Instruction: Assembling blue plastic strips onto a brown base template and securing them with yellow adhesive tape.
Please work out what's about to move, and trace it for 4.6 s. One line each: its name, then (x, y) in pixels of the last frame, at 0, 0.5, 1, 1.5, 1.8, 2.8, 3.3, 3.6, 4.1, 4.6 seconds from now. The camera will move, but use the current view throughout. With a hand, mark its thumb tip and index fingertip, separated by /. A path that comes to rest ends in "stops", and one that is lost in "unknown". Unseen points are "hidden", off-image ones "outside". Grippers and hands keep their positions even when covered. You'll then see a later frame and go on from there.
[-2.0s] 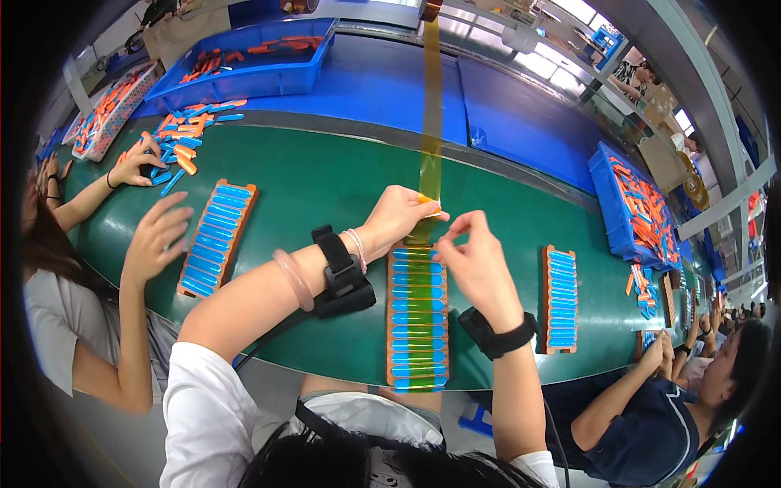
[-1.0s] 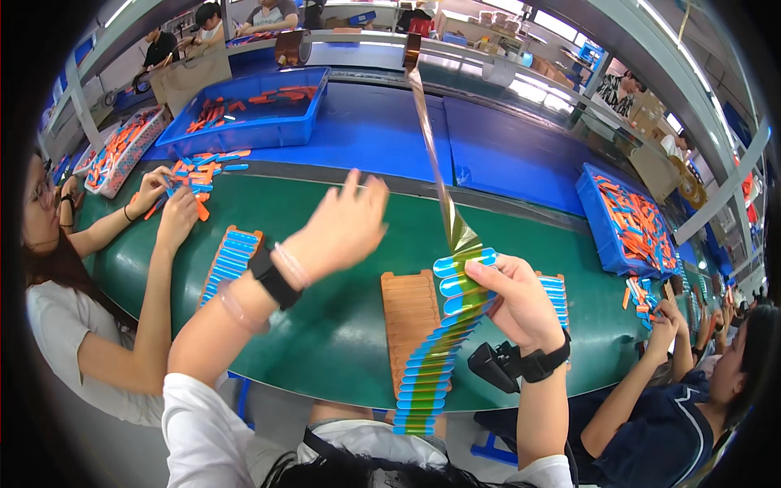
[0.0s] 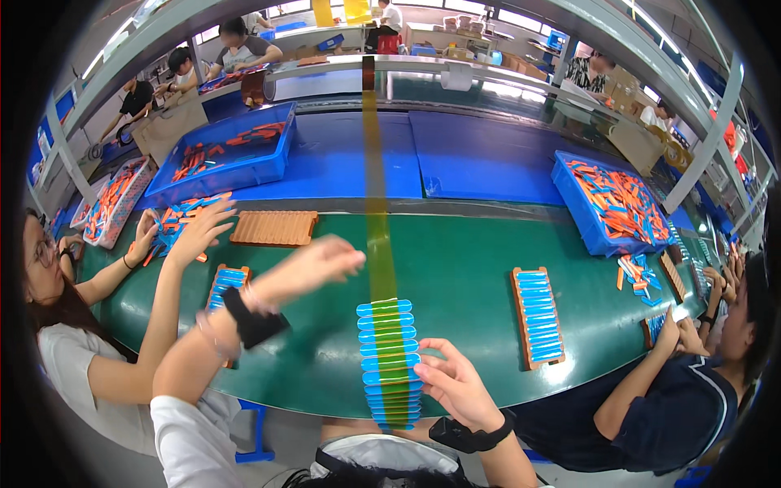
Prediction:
yellow tape with attached blue strips: (389, 360) (358, 361) (331, 364) (346, 361) (360, 367) (407, 414) (405, 407) (401, 394) (398, 371) (391, 358)
brown grooved base template: (537, 317) (533, 316) (429, 349) (364, 345) (364, 345) (393, 362) stops
left hand: (351, 264)/(343, 255) (334, 296)/(347, 305) (313, 295)/(327, 302) (339, 311)/(339, 316) (355, 316)/(357, 320) (386, 436)/(366, 391) (374, 427)/(370, 403) (376, 437)/(372, 437) (375, 433)/(376, 434) (377, 416)/(380, 404)
right hand: (416, 369)/(410, 348) (542, 369)/(579, 326) (441, 406)/(484, 354) (368, 328)/(372, 321) (369, 310)/(368, 317) (421, 421)/(438, 409) (419, 420)/(441, 413) (418, 420)/(440, 416) (450, 405)/(460, 393) (407, 400)/(422, 387)

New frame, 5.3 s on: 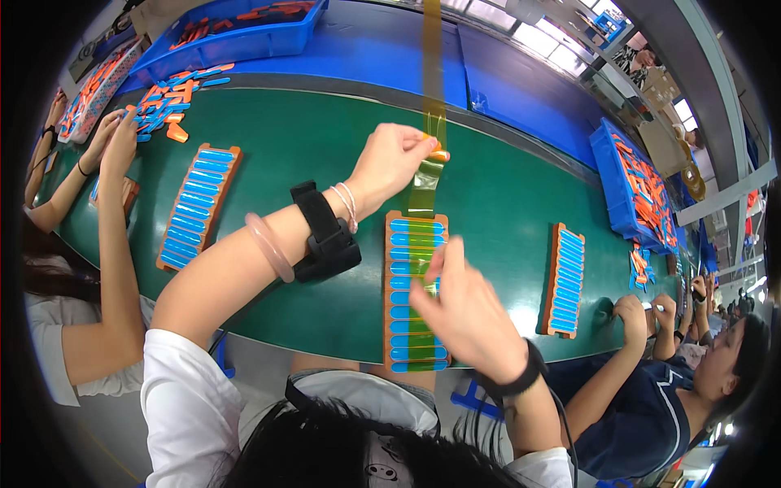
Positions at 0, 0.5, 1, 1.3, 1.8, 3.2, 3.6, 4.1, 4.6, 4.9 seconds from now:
yellow tape with attached blue strips: (419, 293) (424, 286) (338, 251) (316, 281) (377, 293) (398, 291) (408, 382) (405, 389) (403, 365) (405, 339)
brown grooved base template: (415, 290) (415, 290) (411, 285) (459, 178) (546, 180) stops
brown grooved base template: (564, 281) (564, 281) (564, 281) (564, 281) (564, 281) (564, 281) (564, 281) (405, 280) (411, 303) (415, 303)
left hand: (434, 142)/(437, 150) (433, 99)/(452, 115) (369, 61)/(393, 70) (315, 149)/(353, 176) (395, 206)/(408, 210) (409, 228)/(407, 231) (404, 405)/(405, 400) (378, 362)/(372, 314) (379, 386)/(370, 338) (375, 383)/(403, 376)
right hand: (417, 283)/(439, 265) (476, 225)/(490, 198) (381, 278)/(379, 181) (439, 199)/(415, 145) (564, 259)/(601, 210) (429, 240)/(417, 239) (424, 400)/(421, 395) (424, 386)/(436, 374) (424, 377)/(446, 373) (424, 377)/(447, 373)

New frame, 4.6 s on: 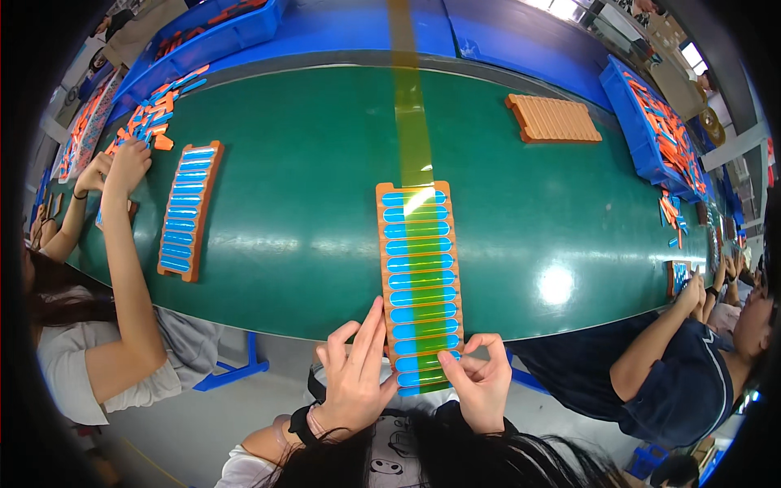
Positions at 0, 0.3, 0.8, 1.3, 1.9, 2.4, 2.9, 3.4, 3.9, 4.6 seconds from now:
yellow tape with attached blue strips: (427, 342) (426, 313) (423, 281) (430, 278) (427, 273) (438, 273) (390, 234) (339, 257) (359, 266) (357, 267)
brown grooved base template: (190, 210) (190, 210) (190, 210) (190, 210) (190, 210) (190, 210) (190, 210) (190, 210) (190, 210) (218, 208)
brown grooved base template: (419, 273) (421, 273) (421, 273) (421, 273) (421, 273) (421, 273) (437, 259) (442, 234) (563, 114) (568, 108)
left hand: (396, 368)/(378, 317) (389, 365)/(416, 357) (387, 363)/(430, 365) (370, 347)/(398, 321) (416, 96)/(410, 107) (424, 116)/(428, 124) (359, 6)/outside (308, 129)/(342, 130) (221, 280)/(152, 247) (248, 272)/(175, 230)
right hand: (443, 355)/(467, 349) (443, 355)/(469, 349) (468, 336)/(489, 322) (436, 332)/(466, 317) (420, 330)/(452, 308) (413, 154)/(439, 143) (433, 241)/(463, 183) (464, 266)/(433, 178) (558, 130)/(542, 94) (353, 196)/(387, 194)

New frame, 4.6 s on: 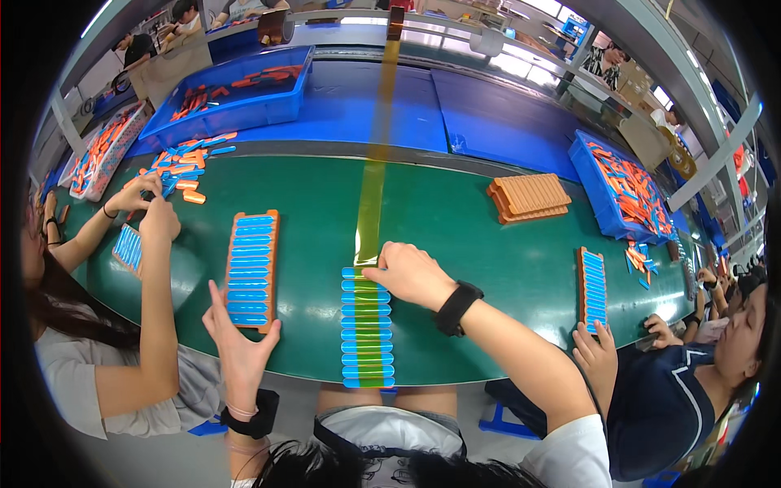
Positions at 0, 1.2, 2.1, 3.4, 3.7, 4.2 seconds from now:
yellow tape with attached blue strips: (367, 327) (423, 412) (412, 345) (417, 332) (412, 321) (458, 319)
brown grooved base template: (251, 271) (408, 326) stops
left hand: (273, 328)/(209, 284) (397, 403)/(379, 352) (376, 393)/(420, 391) (411, 223)/(415, 231) (419, 187)/(428, 195) (389, 321)/(436, 308)
right hand: (366, 271)/(390, 270) (434, 403)/(444, 389) (441, 396)/(461, 389) (404, 240)/(423, 226) (434, 251)/(454, 220) (502, 296)/(501, 249)

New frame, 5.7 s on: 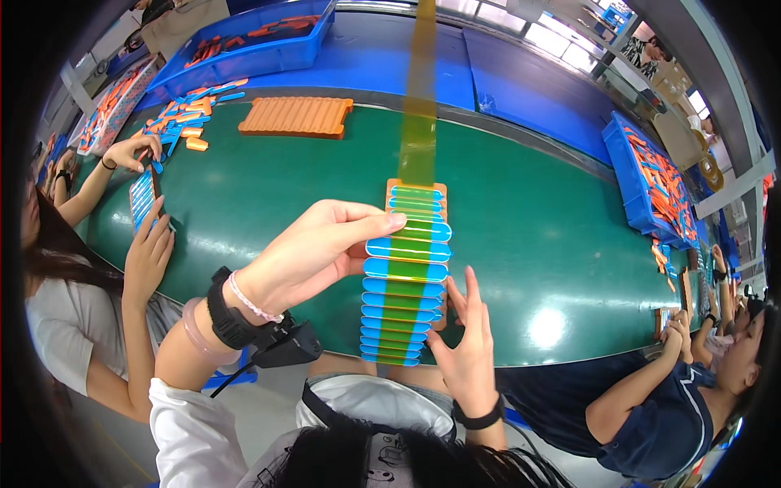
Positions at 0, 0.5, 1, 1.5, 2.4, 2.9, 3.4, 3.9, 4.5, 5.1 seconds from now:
yellow tape with attached blue strips: (404, 290) (432, 292) (424, 398) (423, 392) (428, 316) (434, 301) (433, 302) (434, 302) (393, 267) (406, 295)
brown grooved base template: (416, 256) (413, 264) (413, 264) (424, 292) (430, 297) (430, 297) (430, 297) (430, 297) (444, 296) (561, 172)
left hand: (399, 215)/(408, 232) (439, 232)/(432, 239) (401, 388)/(402, 380) (396, 371)/(385, 323) (387, 378)/(427, 365) (398, 362)/(428, 348) (444, 156)/(449, 165) (438, 172)/(440, 182) (392, 151)/(391, 85) (246, 277)/(182, 231)
right hand: (427, 327)/(473, 274) (474, 228)/(457, 237) (432, 402)/(433, 395) (441, 382)/(458, 368) (467, 371)/(487, 364) (439, 346)/(458, 332) (442, 327)/(458, 316) (449, 193)/(466, 183) (424, 304)/(439, 228) (556, 192)/(536, 164)

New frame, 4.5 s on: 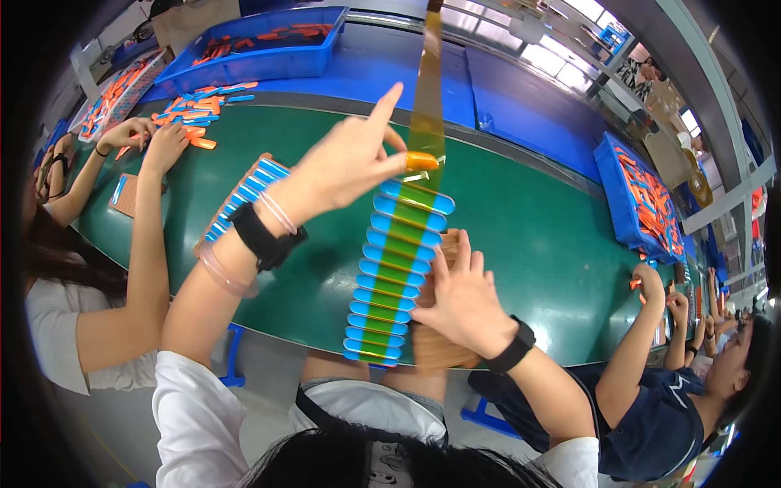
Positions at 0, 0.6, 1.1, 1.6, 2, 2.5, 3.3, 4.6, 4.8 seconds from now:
yellow tape with attached blue strips: (397, 271) (406, 299) (409, 297) (428, 368) (417, 391) (421, 359) (421, 332) (427, 310) (428, 307)
brown grooved base template: (244, 201) (244, 201) (337, 240) (394, 257) (415, 297) (426, 299) stops
brown grooved base template: (444, 299) (555, 188) stops
left hand: (402, 160)/(405, 98) (248, 275)/(188, 224) (336, 310)/(279, 236) (368, 331)/(348, 272) (391, 380)/(382, 324) (361, 372)/(403, 375) (361, 364)/(413, 393) (376, 333)/(412, 301) (372, 287)/(395, 271)
right hand: (423, 308)/(439, 236) (549, 207)/(531, 179) (427, 235)/(423, 247) (436, 369)/(435, 364) (429, 387)/(435, 372) (435, 378)/(458, 374) (431, 373)/(454, 374) (431, 359)/(453, 342) (430, 362)/(451, 346)

